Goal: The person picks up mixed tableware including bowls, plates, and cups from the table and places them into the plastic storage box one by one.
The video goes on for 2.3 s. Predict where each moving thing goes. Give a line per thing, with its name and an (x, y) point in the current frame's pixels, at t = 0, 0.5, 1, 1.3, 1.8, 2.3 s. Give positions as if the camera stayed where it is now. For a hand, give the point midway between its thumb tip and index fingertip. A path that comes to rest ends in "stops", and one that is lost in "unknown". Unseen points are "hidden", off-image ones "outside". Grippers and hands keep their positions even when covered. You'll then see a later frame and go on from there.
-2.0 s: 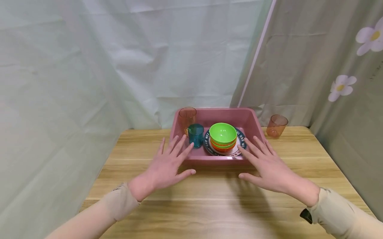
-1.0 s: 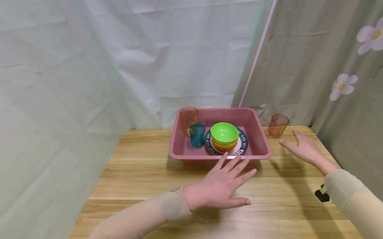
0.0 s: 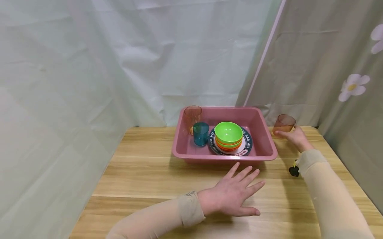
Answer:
pink translucent cup: (284, 125) (284, 125) (284, 125) (287, 125) (291, 124) (292, 122)
left hand: (257, 198) (256, 199) (255, 199) (254, 198) (252, 194) (241, 181)

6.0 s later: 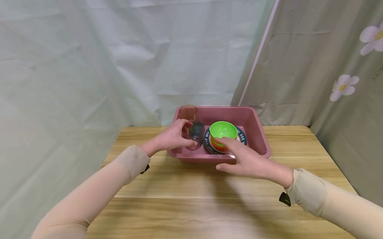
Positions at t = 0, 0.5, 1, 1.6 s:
pink translucent cup: (192, 136) (193, 142) (195, 144) (195, 145)
left hand: (188, 135) (187, 144) (188, 146) (183, 146)
right hand: (209, 153) (208, 162) (210, 161) (212, 162)

